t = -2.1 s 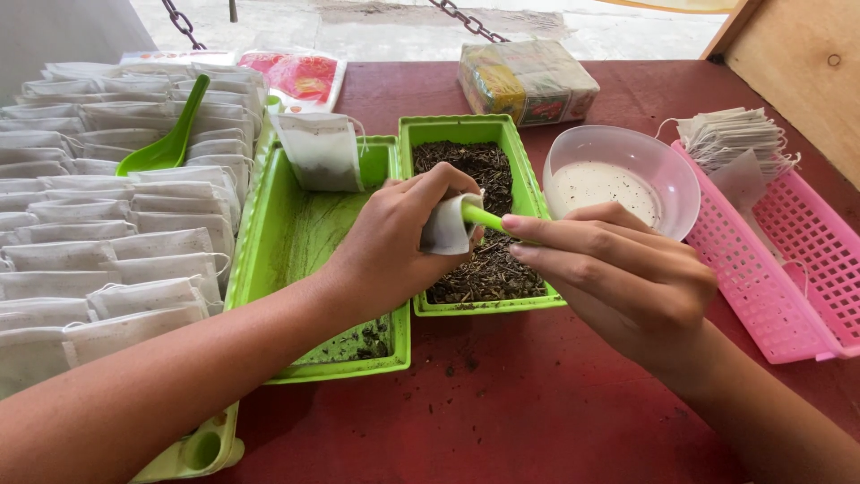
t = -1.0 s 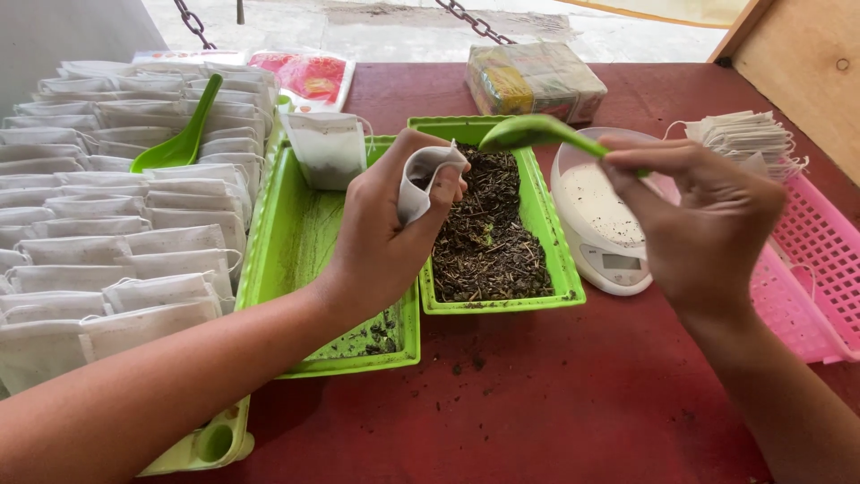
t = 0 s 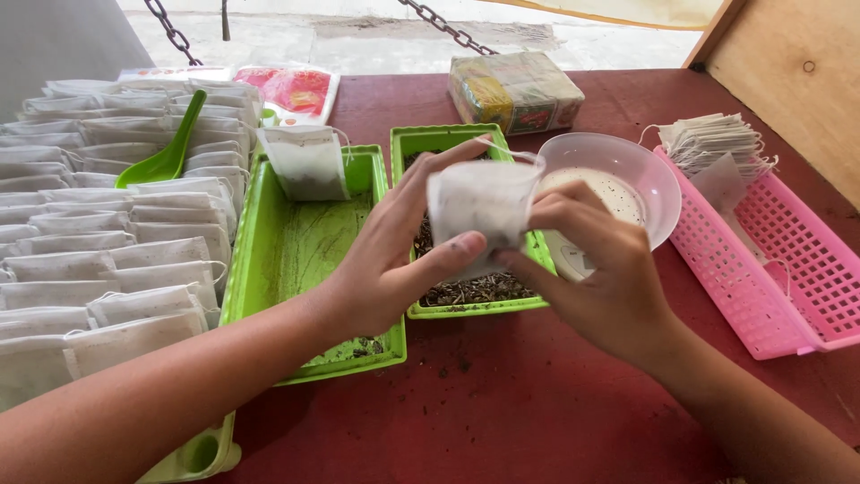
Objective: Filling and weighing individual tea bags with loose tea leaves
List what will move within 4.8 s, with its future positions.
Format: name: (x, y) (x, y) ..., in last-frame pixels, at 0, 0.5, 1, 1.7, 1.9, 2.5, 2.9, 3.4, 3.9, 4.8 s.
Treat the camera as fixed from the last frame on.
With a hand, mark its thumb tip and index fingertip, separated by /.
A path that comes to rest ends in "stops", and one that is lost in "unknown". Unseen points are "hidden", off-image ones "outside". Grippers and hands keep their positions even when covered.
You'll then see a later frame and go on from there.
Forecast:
white drawstring tea bag: (480, 215) (480, 174) (494, 179) (525, 163) (517, 169) (502, 191) (503, 183) (484, 192) (485, 206) (504, 211)
left hand: (476, 239)/(486, 145) (463, 211)/(476, 203) (486, 245)/(456, 222) (467, 229)/(465, 198) (468, 226)/(463, 198) (471, 240)/(464, 206) (480, 247)/(469, 219) (483, 244)/(473, 246) (481, 251)/(471, 239) (470, 244)/(450, 241)
right hand: (497, 256)/(518, 231) (505, 233)/(519, 217) (508, 230)/(531, 225) (526, 224)/(554, 233) (526, 219)/(564, 244) (514, 238)/(553, 248) (516, 233)/(538, 243) (501, 246)/(523, 239) (499, 249)/(508, 229) (496, 251)/(509, 231)

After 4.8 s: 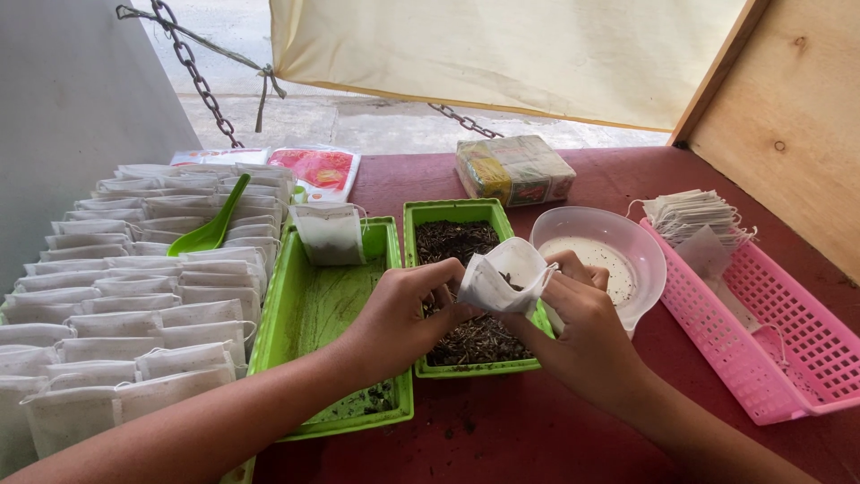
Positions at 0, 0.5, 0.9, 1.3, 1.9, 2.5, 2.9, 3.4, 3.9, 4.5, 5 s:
white drawstring tea bag: (504, 280) (500, 278) (495, 272) (485, 284) (488, 296) (495, 291) (498, 291) (495, 294) (492, 297) (496, 293) (495, 291)
left hand: (475, 309)/(456, 306) (484, 312)/(469, 306) (480, 308)/(460, 303) (482, 302)/(486, 286) (480, 305)/(488, 294) (473, 291)/(466, 298) (470, 286)/(466, 301) (470, 286)/(454, 298) (470, 289)/(445, 302) (471, 287)/(463, 291) (481, 305)/(471, 279)
right hand: (498, 314)/(509, 297) (499, 317)/(505, 303) (510, 301)/(521, 297) (506, 308)/(520, 313) (503, 304)/(513, 299) (511, 300)/(505, 282) (511, 298)/(510, 292) (508, 301)/(504, 292) (505, 301)/(504, 302) (511, 298)/(510, 291) (510, 296)/(514, 296)

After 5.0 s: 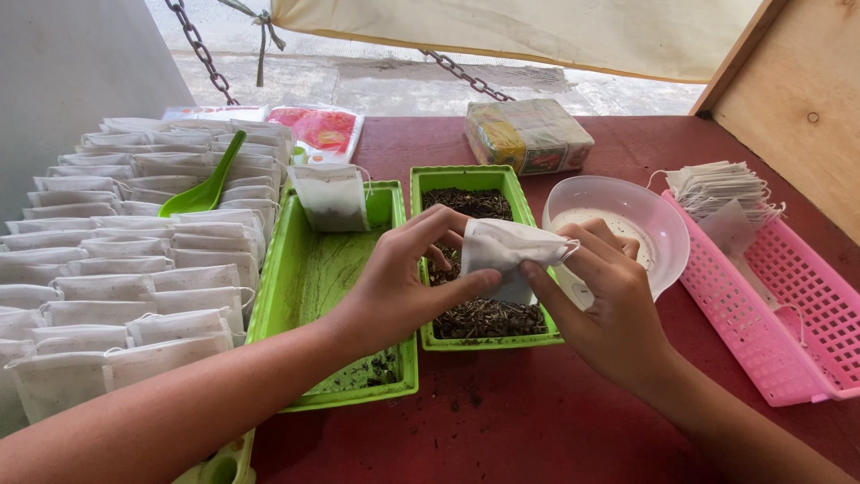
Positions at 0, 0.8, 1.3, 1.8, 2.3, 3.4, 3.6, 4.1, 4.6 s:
white drawstring tea bag: (511, 261) (513, 268) (513, 273) (514, 274) (513, 283) (505, 280) (505, 286) (500, 277) (495, 264)
left hand: (496, 276)/(486, 247) (495, 272)/(468, 276) (498, 279)/(468, 283) (499, 282)/(485, 278) (499, 282)/(501, 270) (494, 274)/(480, 282) (494, 278)/(491, 283) (504, 298)/(497, 277) (498, 280)/(484, 277)
right hand: (527, 267)/(531, 268) (530, 273)/(532, 273) (533, 275)/(538, 280) (527, 271)/(532, 262) (519, 280)/(525, 273) (520, 274)/(548, 286) (522, 279)/(523, 272) (531, 276)/(539, 272) (516, 287)/(533, 277)

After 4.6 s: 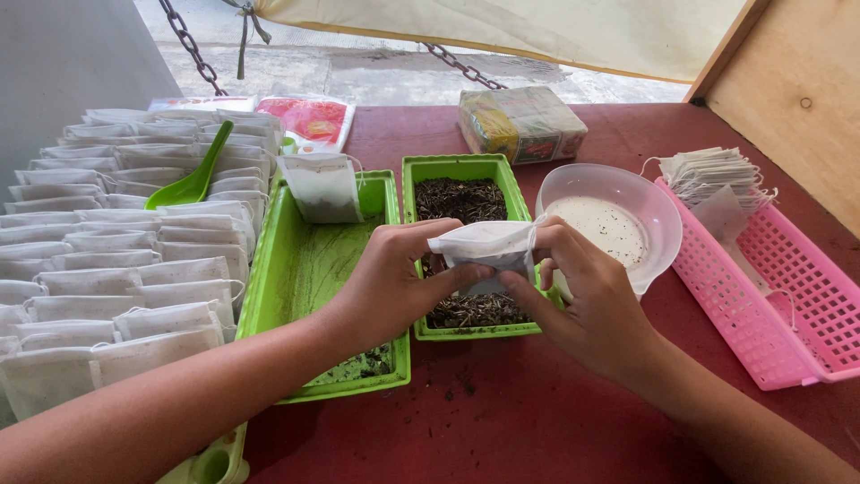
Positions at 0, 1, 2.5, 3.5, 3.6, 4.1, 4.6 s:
white drawstring tea bag: (486, 253) (545, 281) (676, 142) (631, 176) (629, 175) (628, 200) (608, 205)
left hand: (490, 269)/(476, 267) (507, 285)/(507, 278) (508, 257)/(520, 228) (599, 191)/(604, 190) (604, 193)/(600, 187) (595, 197)/(592, 184) (586, 192)/(578, 188)
right hand: (508, 276)/(525, 266) (527, 267)/(535, 272) (661, 163)/(672, 189) (621, 189)/(625, 164) (623, 186)/(632, 166) (648, 195)/(642, 179) (629, 212)/(633, 178)

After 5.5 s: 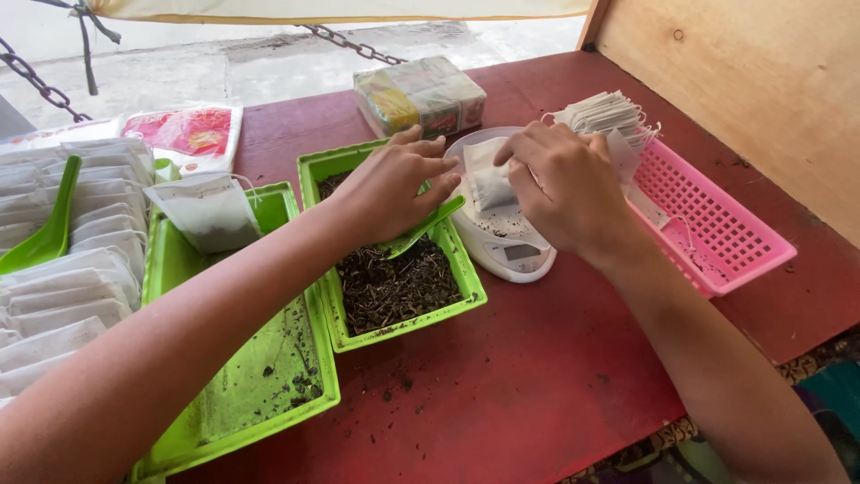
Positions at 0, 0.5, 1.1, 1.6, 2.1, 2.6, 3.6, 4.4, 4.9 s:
left hand: (466, 181)/(469, 168) (455, 170)/(468, 142) (462, 171)/(474, 182) (465, 179)/(474, 191) (465, 180)/(470, 193) (463, 178)/(472, 190) (464, 178)/(472, 196) stops
right hand: (514, 161)/(502, 168) (527, 145)/(509, 150) (530, 126)/(511, 152) (533, 126)/(514, 155) (526, 131)/(526, 156) (528, 141)/(526, 145) (518, 155)/(519, 158) (508, 161)/(509, 163) (507, 159)/(508, 160)

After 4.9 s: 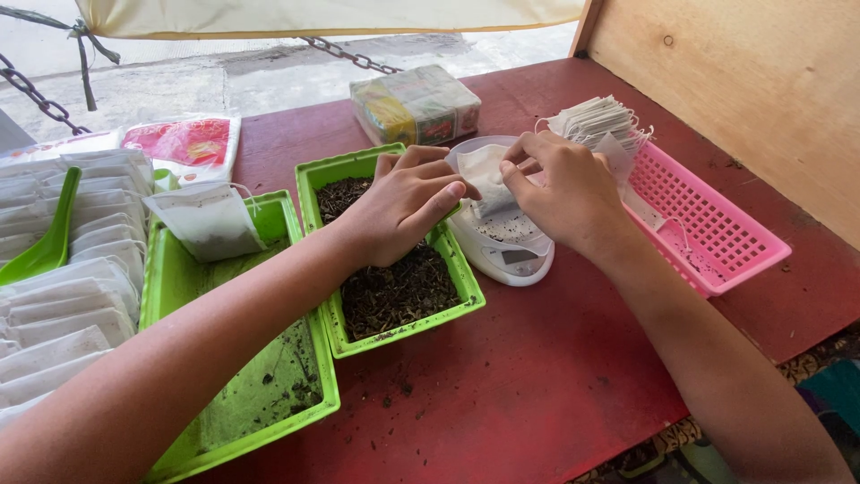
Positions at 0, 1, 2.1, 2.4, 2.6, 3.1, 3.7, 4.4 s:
white drawstring tea bag: (486, 180) (489, 179) (491, 158) (382, 257) (279, 303) (84, 267) (176, 241) (165, 241)
left hand: (463, 187)/(469, 204) (466, 189)/(467, 211) (459, 149)/(455, 134) (358, 235)/(343, 198) (267, 265)/(271, 251) (146, 282)/(111, 222) (171, 233)/(193, 216) (202, 267)/(183, 270)
right hand: (502, 164)/(504, 165) (497, 174)/(502, 180) (501, 149)/(511, 164) (421, 234)/(425, 231) (321, 272)/(360, 282) (187, 217)/(195, 233) (228, 244)/(209, 215) (223, 291)/(222, 283)

